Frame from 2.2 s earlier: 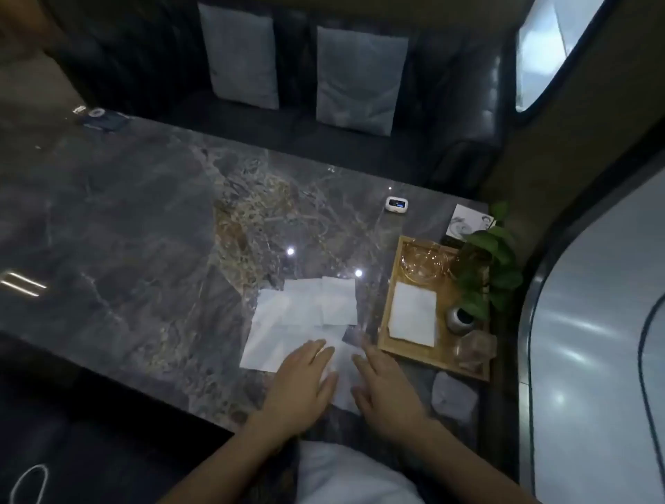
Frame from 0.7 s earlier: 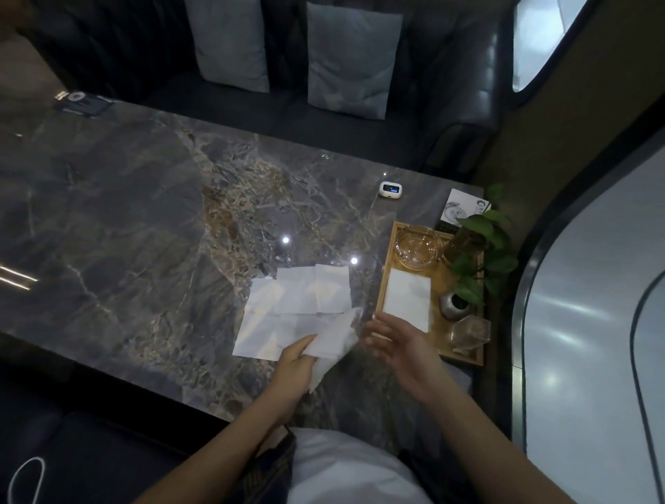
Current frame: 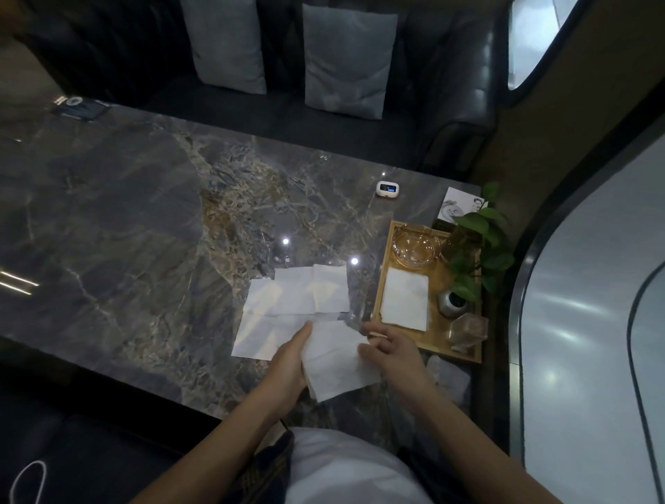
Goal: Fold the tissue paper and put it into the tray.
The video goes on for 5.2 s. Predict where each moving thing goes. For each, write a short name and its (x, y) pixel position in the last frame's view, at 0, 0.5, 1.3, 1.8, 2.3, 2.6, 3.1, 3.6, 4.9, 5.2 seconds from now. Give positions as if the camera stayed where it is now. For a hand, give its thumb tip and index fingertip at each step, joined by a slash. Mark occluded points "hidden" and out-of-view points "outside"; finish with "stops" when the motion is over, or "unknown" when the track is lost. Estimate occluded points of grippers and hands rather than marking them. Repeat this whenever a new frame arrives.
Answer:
white tissue paper: (338, 360) (346, 353) (348, 350) (359, 339) (379, 327) (398, 307) (408, 288) stops
left hand: (313, 325)/(329, 327) (341, 349)/(334, 327) (349, 348)/(335, 317) (351, 329)/(331, 298) (360, 334)/(362, 304) (386, 317)/(383, 286) (396, 300)/(390, 272) (346, 310)/(347, 296) (317, 315)/(316, 296) (320, 301)/(322, 294)
right hand: (359, 345)/(361, 328) (366, 338)/(371, 317) (364, 333)/(365, 335) (375, 337)/(389, 308) (394, 332)/(394, 312) (410, 313)/(416, 296) (417, 299)/(425, 286) (369, 315)/(365, 299) (334, 316)/(327, 303) (343, 307)/(350, 279)

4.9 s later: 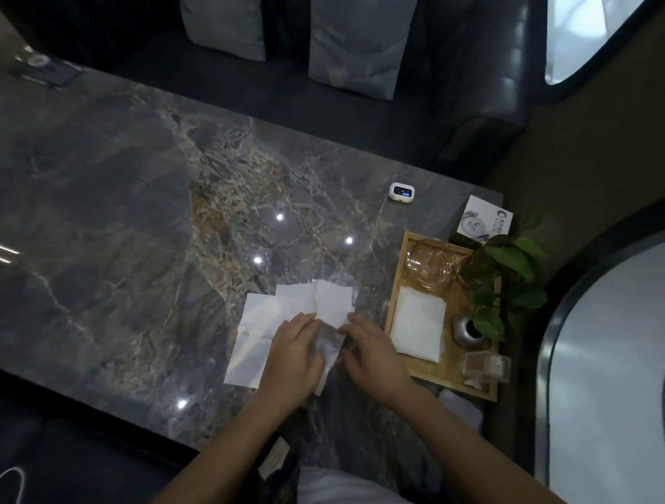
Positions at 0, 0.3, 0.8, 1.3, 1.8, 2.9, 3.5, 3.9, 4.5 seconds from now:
white tissue paper: (331, 310) (342, 318) (347, 349) (360, 355) (362, 349) (370, 364) (388, 341) (404, 338) (420, 323)
left hand: (321, 345)/(320, 320) (327, 334)/(330, 328) (339, 339)/(322, 308) (344, 346)/(340, 322) (355, 353)/(352, 336) (373, 356)/(356, 311) (372, 351)/(374, 314) (389, 348)/(393, 308) (404, 335)/(411, 299)
right hand: (341, 348)/(333, 331) (353, 343)/(363, 312) (380, 333)/(385, 320) (377, 353)/(382, 326) (379, 349)/(380, 346) (389, 352)/(388, 344) (406, 357)/(409, 319) (421, 354)/(426, 319) (432, 341)/(440, 310)

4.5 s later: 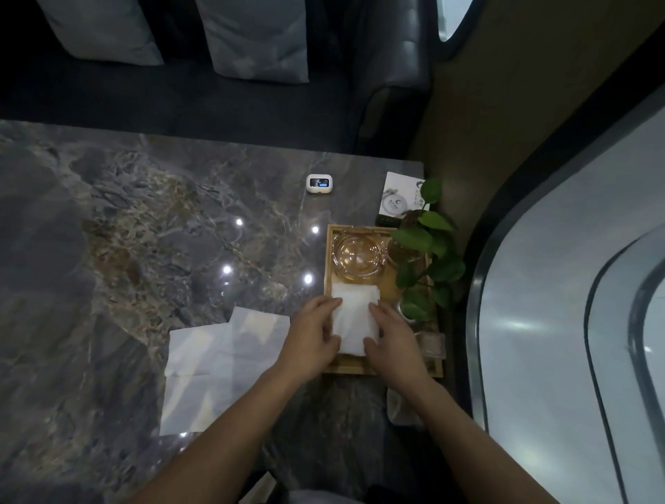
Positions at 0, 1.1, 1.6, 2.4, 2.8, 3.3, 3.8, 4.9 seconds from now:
white tissue paper: (256, 346) (256, 346) (256, 346) (252, 384) (258, 399) (265, 411) (265, 450) (287, 399)
left hand: (339, 336)/(340, 297) (277, 397)/(280, 368) (248, 424)/(252, 397) (266, 432)/(251, 377) (260, 406)/(261, 380) (259, 406)/(260, 399) (257, 388)/(263, 390) (282, 393)/(279, 390)
right hand: (368, 335)/(372, 300) (311, 398)/(297, 363) (281, 418)/(264, 383) (273, 392)/(264, 387) (293, 369)/(277, 377) (293, 373)/(281, 373) (290, 416)/(280, 388) (303, 384)/(302, 353)

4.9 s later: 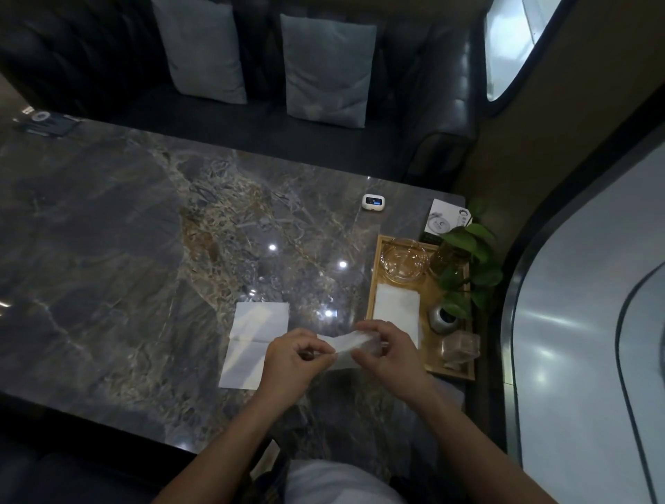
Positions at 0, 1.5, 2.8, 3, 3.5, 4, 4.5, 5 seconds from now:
white tissue paper: (346, 350) (375, 337) (395, 313) stops
white tissue paper: (253, 343) (253, 343) (253, 343) (253, 343) (253, 343) (253, 343) (253, 343) (280, 346)
left hand: (335, 355)/(335, 350) (359, 344)/(359, 310) (385, 329)/(387, 317) (378, 339)/(384, 325) (327, 356)/(330, 337) (285, 370)/(285, 352) (261, 386)/(260, 370) (281, 389)/(282, 362)
right hand: (353, 351)/(355, 326) (391, 343)/(396, 315) (400, 335)/(401, 313) (399, 341)/(397, 318) (356, 359)/(346, 339) (319, 375)/(311, 350) (288, 382)/(277, 352) (312, 379)/(299, 351)

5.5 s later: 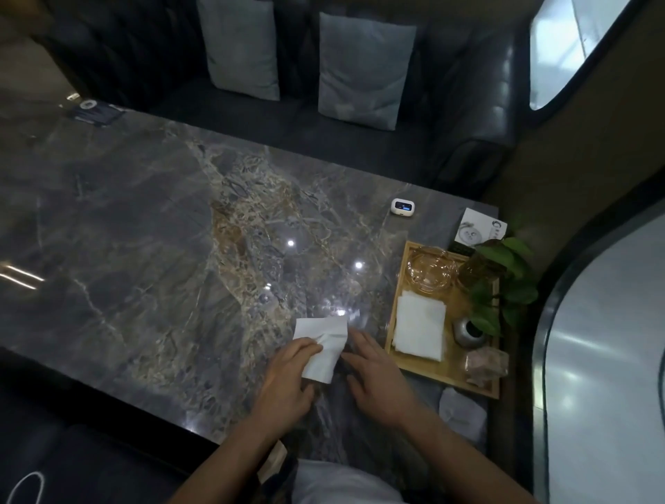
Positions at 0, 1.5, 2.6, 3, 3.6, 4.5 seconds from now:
white tissue paper: (321, 346) (336, 360) (342, 348) (352, 366) (355, 350) (411, 332)
left hand: (313, 383)/(322, 346) (327, 348)/(317, 316) (342, 355)/(346, 354) (350, 364)/(338, 339) (342, 340)/(339, 327) (398, 334)/(397, 311)
right hand: (348, 374)/(334, 345) (361, 355)/(355, 348) (347, 360)/(350, 337) (367, 341)/(366, 337) (373, 350)/(367, 329) (430, 336)/(430, 317)

